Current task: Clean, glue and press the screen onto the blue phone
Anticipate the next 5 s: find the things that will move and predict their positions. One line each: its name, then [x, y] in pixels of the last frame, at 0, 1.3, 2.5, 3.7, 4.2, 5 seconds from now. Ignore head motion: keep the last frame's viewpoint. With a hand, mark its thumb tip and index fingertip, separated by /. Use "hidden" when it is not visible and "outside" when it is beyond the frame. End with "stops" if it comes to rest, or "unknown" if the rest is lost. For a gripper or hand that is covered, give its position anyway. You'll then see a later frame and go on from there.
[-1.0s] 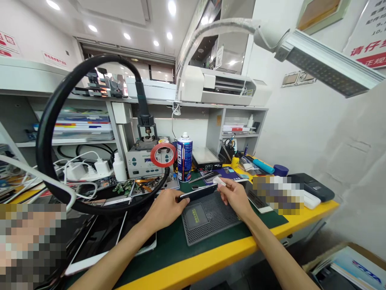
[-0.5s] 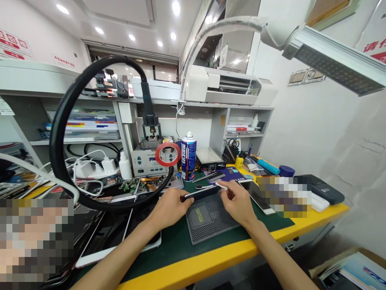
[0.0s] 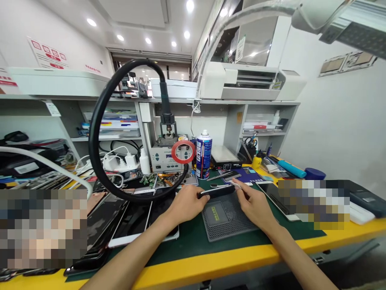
small white wipe: [236, 185] [200, 190] [198, 195] [229, 184] [231, 184] [222, 186]
left hand: [209, 196]/[198, 204] [203, 197]/[200, 206] [201, 201]/[199, 206] [206, 195]/[195, 202] stops
right hand: [238, 188]/[232, 178] [207, 200]/[201, 185] [206, 198]/[195, 193] [234, 186]/[226, 181] [235, 186]/[228, 181] [226, 188]/[218, 184]

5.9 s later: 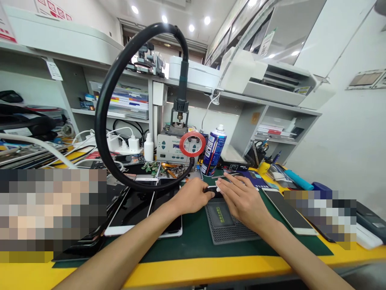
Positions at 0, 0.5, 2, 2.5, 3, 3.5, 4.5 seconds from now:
blue phone: [220, 192] [223, 191] hidden [217, 189] [227, 188] [232, 189] hidden
small white wipe: [218, 189] [235, 187] [209, 188] [224, 184] [247, 181] [247, 182] [208, 186]
left hand: [215, 195]/[204, 200] [217, 193]/[204, 199] [219, 194]/[216, 199] [221, 194]/[209, 198] [226, 191]/[218, 193] [231, 188]/[225, 196] [212, 194]/[216, 196]
right hand: [224, 192]/[215, 185] [241, 190]/[233, 183] [214, 189]/[206, 190] [228, 186]/[220, 185] [251, 183]/[242, 182] [252, 184]/[243, 179] [213, 189]/[204, 182]

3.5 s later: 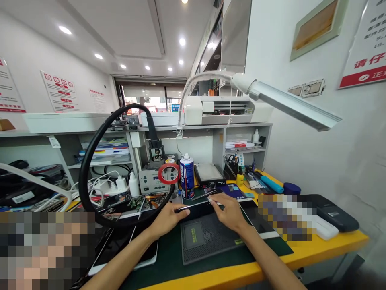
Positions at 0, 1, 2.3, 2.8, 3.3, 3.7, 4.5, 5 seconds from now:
blue phone: [195, 209] hidden [191, 208] [187, 212] [183, 213] [188, 209] stops
small white wipe: [210, 200] [176, 211] [198, 194] [186, 199] [179, 199] [188, 198] [177, 200] [189, 194]
left hand: [192, 209]/[192, 216] [182, 217]/[186, 218] [190, 201]/[192, 204] [194, 202]/[198, 203] [190, 201]/[195, 203] [193, 201]/[196, 207] [194, 206]/[194, 210] [188, 201]/[190, 207]
right hand: [213, 201]/[208, 198] [180, 213]/[172, 208] [202, 197]/[195, 190] [192, 201]/[183, 195] [187, 200]/[175, 195] [196, 201]/[185, 196] [183, 201]/[176, 201] [194, 197]/[187, 195]

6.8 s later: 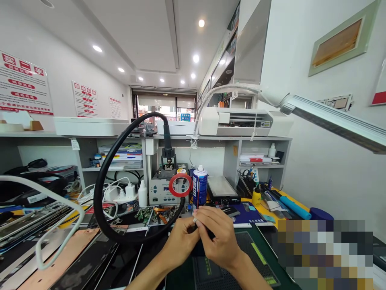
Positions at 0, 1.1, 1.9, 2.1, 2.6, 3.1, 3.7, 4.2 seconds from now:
blue phone: [200, 240] [203, 236] [205, 236] [205, 236] [198, 241] [206, 234] [206, 225] hidden
small white wipe: [195, 219] [200, 219] [219, 217] [217, 217] [194, 221] [216, 216] [224, 209] [221, 207]
left hand: [208, 227]/[211, 232] [209, 225]/[210, 233] [208, 225]/[209, 231] [208, 224]/[209, 231] [209, 230]/[210, 237] [209, 225]/[212, 222] [211, 242]/[207, 244] unknown
right hand: [202, 223]/[193, 217] [208, 222]/[198, 217] [224, 220]/[217, 216] [222, 220]/[215, 215] [201, 225]/[190, 218] [222, 220]/[215, 216] [228, 213]/[220, 206] [224, 209]/[218, 204]

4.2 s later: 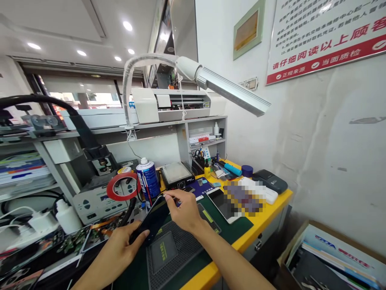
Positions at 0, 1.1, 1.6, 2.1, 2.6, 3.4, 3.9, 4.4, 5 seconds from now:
blue phone: hidden [144, 235] [153, 228] [151, 231] [141, 234] [148, 232] [149, 230] [136, 234] [152, 226]
small white wipe: [165, 196] [143, 226] hidden hidden hidden hidden hidden hidden hidden
right hand: [169, 196]/[162, 194] [146, 229]/[137, 231] [125, 239]/[120, 241] [168, 213]/[165, 212] [133, 232]/[129, 234] [180, 203]/[180, 203] [186, 179]/[189, 181] [141, 239]/[158, 230] [157, 234]/[168, 229]

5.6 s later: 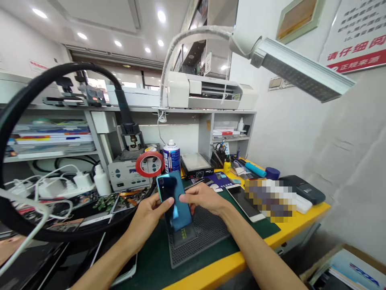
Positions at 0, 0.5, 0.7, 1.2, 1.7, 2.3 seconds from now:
blue phone: [174, 201] [171, 202] [169, 203] [173, 207] [175, 209] [175, 211]
left hand: [175, 199]/[178, 194] [166, 190]/[173, 187] [168, 193]/[173, 197] [174, 199]/[175, 206] [177, 200]/[177, 208] [175, 198]/[173, 212]
right hand: [181, 200]/[188, 207] [180, 198]/[179, 209] [179, 201]/[181, 212] [180, 194]/[185, 198] [185, 192]/[191, 200] [183, 192]/[189, 201]

